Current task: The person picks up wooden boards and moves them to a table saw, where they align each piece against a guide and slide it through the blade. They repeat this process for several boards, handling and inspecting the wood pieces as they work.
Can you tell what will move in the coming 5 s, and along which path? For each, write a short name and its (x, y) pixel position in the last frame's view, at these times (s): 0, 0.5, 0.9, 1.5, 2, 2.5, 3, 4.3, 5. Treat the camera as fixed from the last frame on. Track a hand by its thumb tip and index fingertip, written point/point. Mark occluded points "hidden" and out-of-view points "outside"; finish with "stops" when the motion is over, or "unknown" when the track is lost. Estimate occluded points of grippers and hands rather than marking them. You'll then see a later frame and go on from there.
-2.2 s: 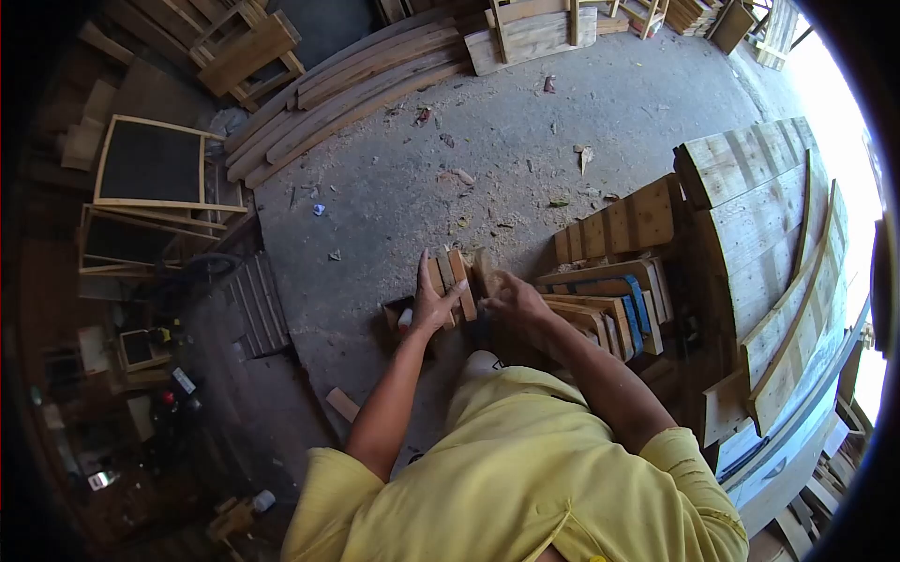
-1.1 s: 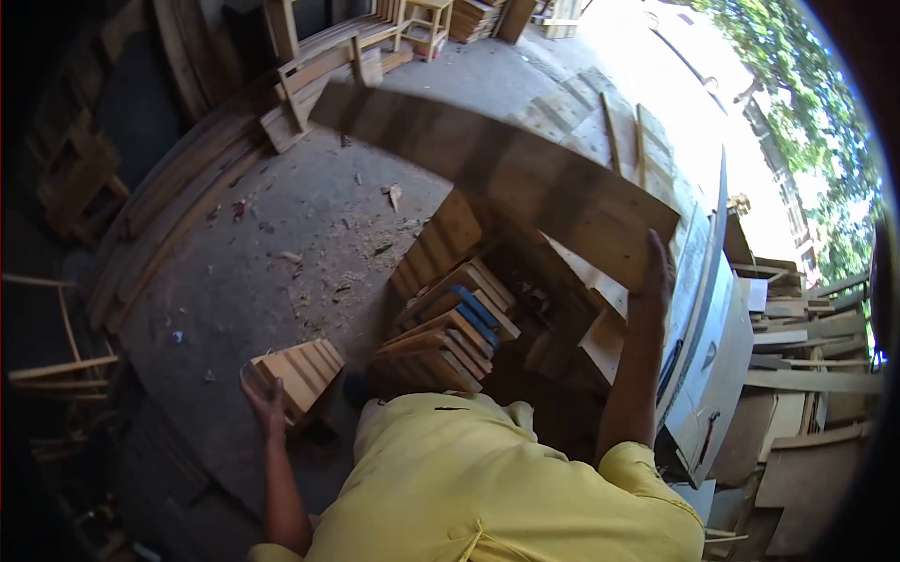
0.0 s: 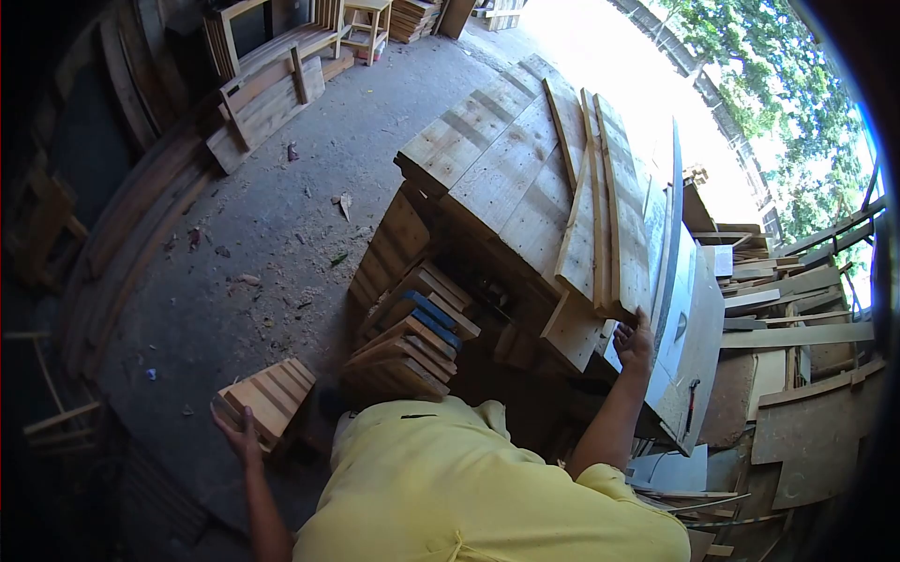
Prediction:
pair of striped brown planks: (276, 398) (269, 400) (271, 393) (298, 368) (305, 348) (328, 287) (366, 257) (383, 251) (383, 251)
light brown wooden plank: (232, 417) (234, 420) (243, 411) (263, 396) (251, 409) (255, 405) (257, 401) (336, 272) (404, 256)
left hand: (246, 408)/(212, 404) (245, 406)/(215, 396) (253, 395)/(221, 383) (276, 391)/(234, 366) (250, 410)/(216, 395) (251, 408)/(220, 394) (255, 405)/(224, 394) (331, 267)/(315, 253) (380, 221)/(375, 230)
right hand: (643, 305)/(626, 316) (452, 255)/(448, 269) (266, 405)/(265, 370) (270, 377)/(289, 354) (304, 337)/(319, 309) (332, 267)/(345, 240) (379, 229)/(393, 206) (522, 340)/(519, 339) (651, 314)/(653, 315)

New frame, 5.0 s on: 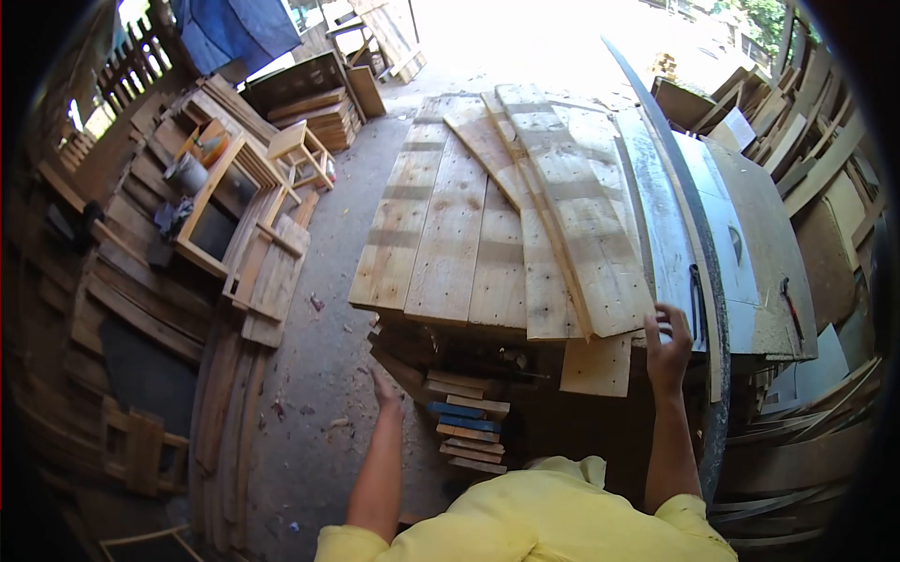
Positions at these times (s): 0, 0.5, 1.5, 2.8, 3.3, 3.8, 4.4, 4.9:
wide pale plank with dark stripes: (574, 204) (571, 192) (632, 309) (690, 264) (688, 307) (805, 366) (823, 337) (738, 399)
left hand: (370, 364)/(380, 364) (365, 458)/(367, 455) (632, 461)/(643, 431) (724, 410)/(754, 362) (697, 421)/(682, 400) (826, 404)/(832, 390) (847, 332)/(840, 322) (752, 384)/(735, 378)
right hand: (649, 316)/(656, 311) (582, 314)/(620, 274) (725, 466)/(702, 434) (806, 424)/(799, 377) (771, 433)/(770, 406) unknown

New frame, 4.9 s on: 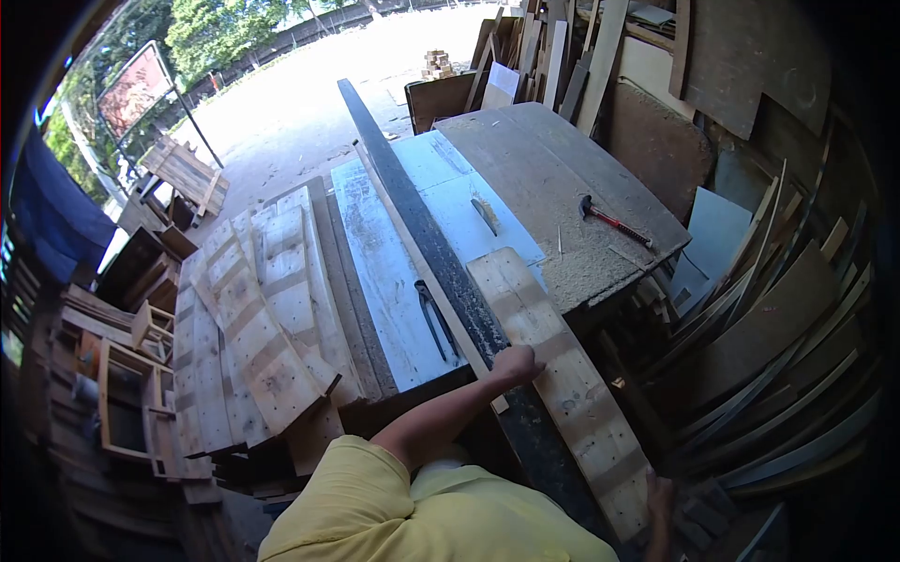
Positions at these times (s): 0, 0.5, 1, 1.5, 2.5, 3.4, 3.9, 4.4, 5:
wide pale plank with dark stripes: (560, 379) (544, 359) (535, 350) (521, 328) (498, 287) (485, 263) (478, 248) (481, 246) (475, 238)
left hand: (547, 366)/(525, 368) (564, 358)/(568, 331) unknown
right hand: (649, 470)/(651, 485) (625, 458)/(632, 464) (608, 447)/(623, 455) (593, 419)/(611, 430) (565, 372)/(586, 387) (548, 332)/(566, 350) (541, 323)/(562, 341) (568, 347)/(572, 341) (557, 333)/(561, 328)

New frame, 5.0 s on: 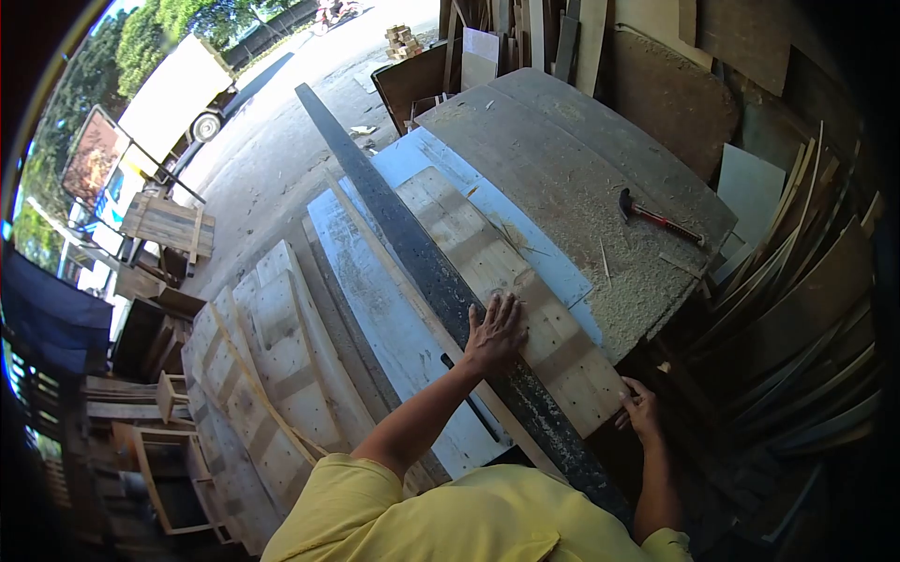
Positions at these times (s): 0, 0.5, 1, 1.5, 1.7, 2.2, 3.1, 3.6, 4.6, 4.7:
wide pale plank with dark stripes: (506, 288) (502, 277) (483, 260) (465, 238) (457, 231) (455, 227) (444, 208) (422, 185) (351, 214) (350, 215)
right hand: (620, 393)/(621, 380) (609, 379)/(611, 364) (590, 354)/(592, 339) (568, 323)/(569, 312) (555, 308)/(561, 296) (527, 340)/(535, 336) (490, 297)/(498, 296) (462, 264)/(486, 256) (339, 269)/(354, 276) (338, 266)/(353, 275)

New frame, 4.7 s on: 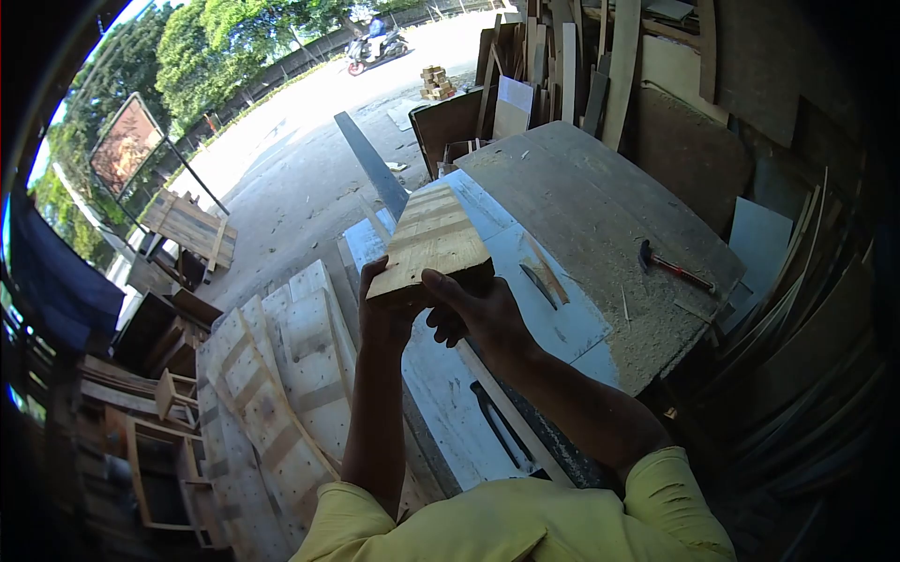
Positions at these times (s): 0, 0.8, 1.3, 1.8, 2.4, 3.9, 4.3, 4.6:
wide pale plank with dark stripes: (432, 236) (427, 238) (416, 242) (461, 272) (510, 301) (654, 401) (619, 444) (613, 439)
left hand: (375, 264)/(415, 251) (359, 264)/(418, 253) (355, 267)/(417, 256) (427, 284)/(469, 292) (475, 264)/(493, 269) (661, 475)/(651, 468) (637, 452)/(633, 422) (619, 447)/(615, 412)
right hand: (432, 274)/(431, 288) (445, 272)/(445, 278) (446, 262)/(449, 270) (576, 333)/(545, 348) (628, 390)/(593, 392) (716, 499)/(723, 511) (681, 510)/(691, 513) (679, 504)/(686, 508)

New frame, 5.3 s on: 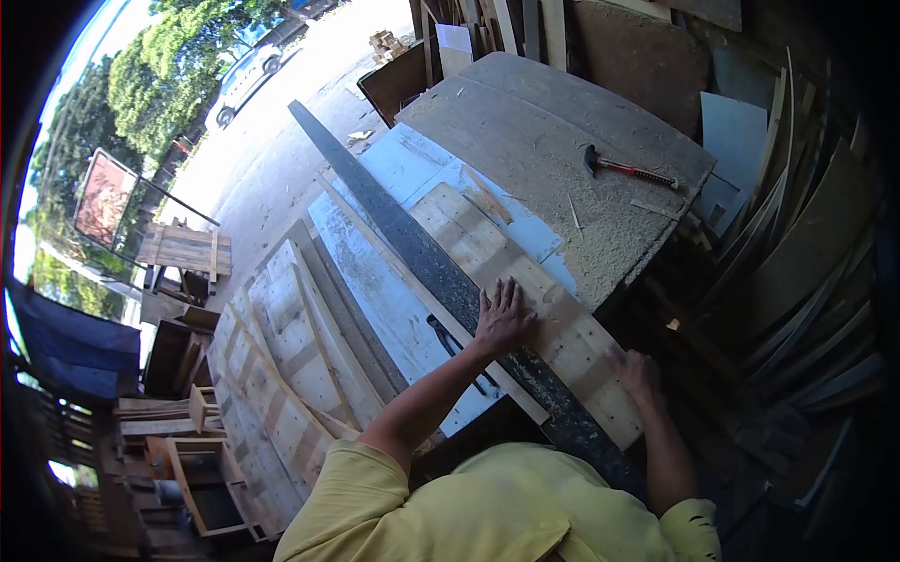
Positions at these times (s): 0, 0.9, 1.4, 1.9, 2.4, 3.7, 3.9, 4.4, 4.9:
wide pale plank with dark stripes: (523, 302) (491, 255) (455, 228) (456, 228) (457, 228) (399, 189) (440, 178) (568, 237) (650, 343)
long thin wooden strip: (422, 292) (422, 292) (422, 292) (422, 292) (422, 292) hidden hidden (425, 282) (477, 300)
left hand: (533, 313)/(514, 282) (505, 291)/(490, 261) (468, 247)/(452, 227) (470, 248)/(451, 229) (472, 245)/(453, 229) (362, 195)/(386, 178) (381, 193)/(428, 166) (431, 291)/(407, 291) (482, 315)/(480, 316)
right hand: (609, 353)/(627, 365) (613, 354)/(618, 342) (561, 308)/(569, 298) (562, 307)/(570, 297) (567, 293)/(569, 308) (533, 327)/(512, 344) (532, 327)/(514, 332) (642, 398)/(631, 403) (711, 441)/(711, 457)

